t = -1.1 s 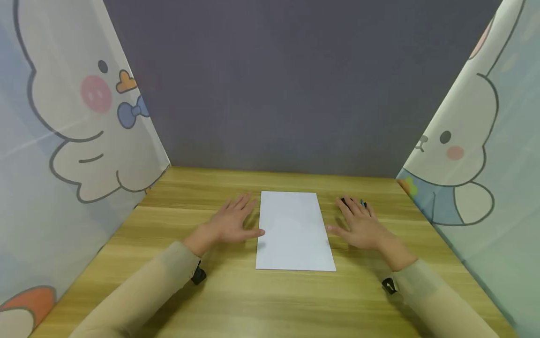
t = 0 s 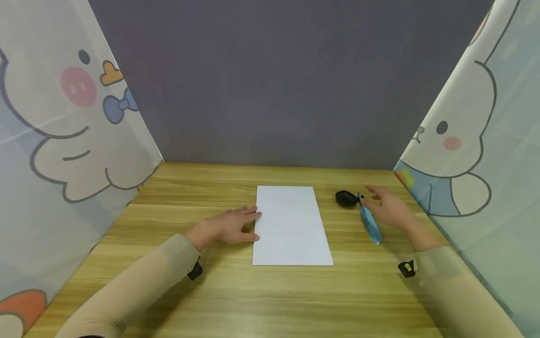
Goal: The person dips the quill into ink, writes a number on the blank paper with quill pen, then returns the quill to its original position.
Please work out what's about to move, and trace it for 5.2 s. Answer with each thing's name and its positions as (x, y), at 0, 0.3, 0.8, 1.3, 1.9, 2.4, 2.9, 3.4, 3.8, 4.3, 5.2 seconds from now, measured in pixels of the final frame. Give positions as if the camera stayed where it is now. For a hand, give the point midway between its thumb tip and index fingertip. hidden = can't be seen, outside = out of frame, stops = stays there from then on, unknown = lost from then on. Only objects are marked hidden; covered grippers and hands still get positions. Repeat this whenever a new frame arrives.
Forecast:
blue feather quill pen: (370, 222) (370, 222) (370, 222) (370, 222) (363, 214) (363, 213) (359, 209) (367, 184) (373, 173) (373, 163) (368, 166)
right hand: (368, 194) (373, 193) (374, 203) (370, 207) (367, 208) (370, 207) (372, 205) (372, 195) (372, 185) (370, 182) (363, 184)

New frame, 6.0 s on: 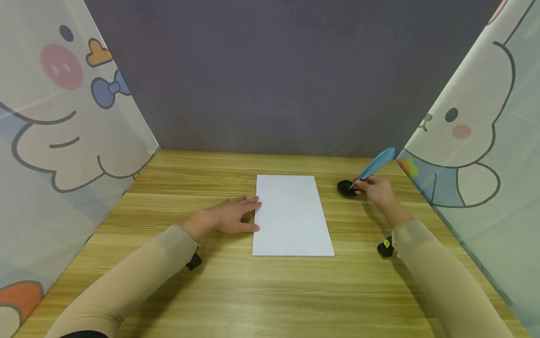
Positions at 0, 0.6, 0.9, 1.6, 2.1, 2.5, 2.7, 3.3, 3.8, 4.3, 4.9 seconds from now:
blue feather quill pen: (373, 167) (370, 162) (355, 158) (326, 155) (315, 155) (310, 156) stops
right hand: (359, 181) (354, 174) (338, 169) (309, 167) (299, 166) (295, 167) (295, 169) stops

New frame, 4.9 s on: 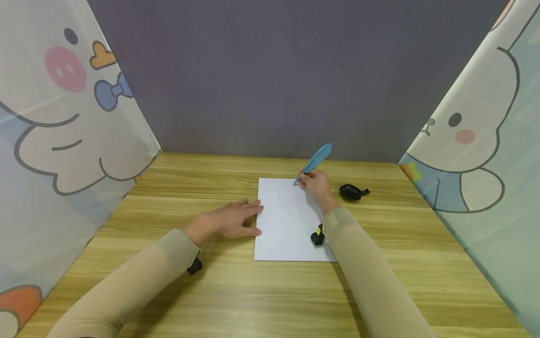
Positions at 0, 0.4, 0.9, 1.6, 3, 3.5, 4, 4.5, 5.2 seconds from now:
blue feather quill pen: (314, 162) (314, 163) (314, 163) (314, 164) (307, 164) (304, 165) (300, 165) (295, 167) (289, 170)
right hand: (301, 174) (301, 175) (301, 174) (301, 175) (295, 177) (291, 178) (288, 180) (282, 183) (277, 186)

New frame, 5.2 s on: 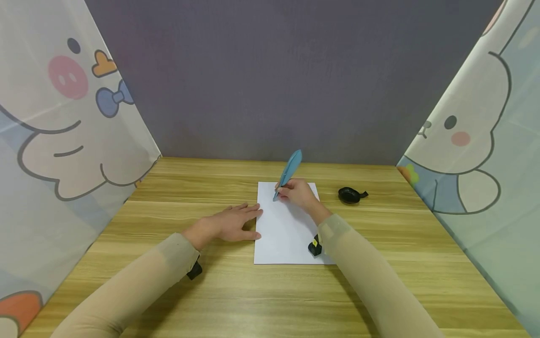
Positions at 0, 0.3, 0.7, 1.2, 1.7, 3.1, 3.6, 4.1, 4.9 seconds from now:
blue feather quill pen: (288, 173) (285, 175) (282, 177) (281, 179) (279, 183) (279, 196) (281, 199) (283, 203) (289, 208)
right hand: (276, 189) (274, 192) (271, 195) (269, 198) (267, 204) (268, 218) (269, 223) (272, 228) (280, 234)

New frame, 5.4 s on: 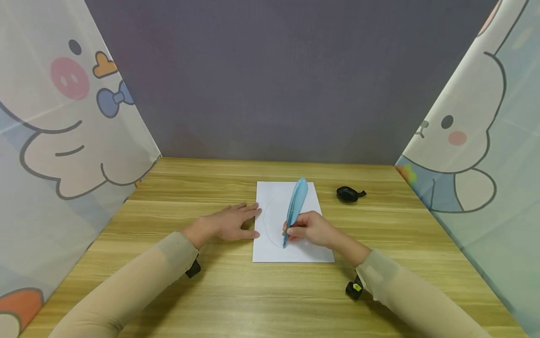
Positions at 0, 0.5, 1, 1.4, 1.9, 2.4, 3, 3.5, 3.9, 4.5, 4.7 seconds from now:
blue feather quill pen: (294, 209) (303, 210) (310, 211) (317, 208) (322, 206) (324, 203) (325, 199) (328, 194) (328, 190) (326, 184) (325, 182)
right hand: (286, 236) (294, 237) (302, 236) (309, 234) (314, 229) (317, 226) (320, 222) (322, 216) (321, 211) (320, 204) (318, 202)

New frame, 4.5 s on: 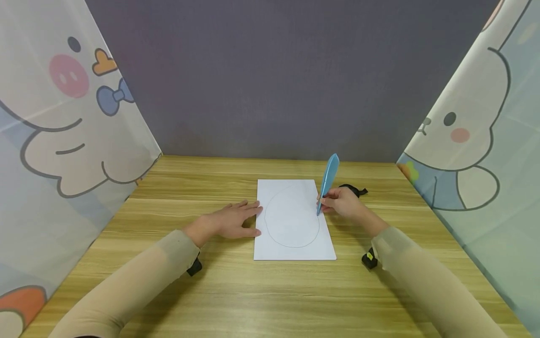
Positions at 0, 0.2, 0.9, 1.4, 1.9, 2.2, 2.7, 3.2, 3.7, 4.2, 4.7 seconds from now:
blue feather quill pen: (327, 182) (327, 180) (320, 178) (317, 176) (311, 175) (308, 175) (303, 173) (297, 174) (292, 174) (287, 175) (282, 175)
right hand: (321, 202) (320, 200) (313, 196) (309, 194) (304, 193) (300, 192) (295, 192) (290, 192) (285, 193) (279, 193) (273, 195)

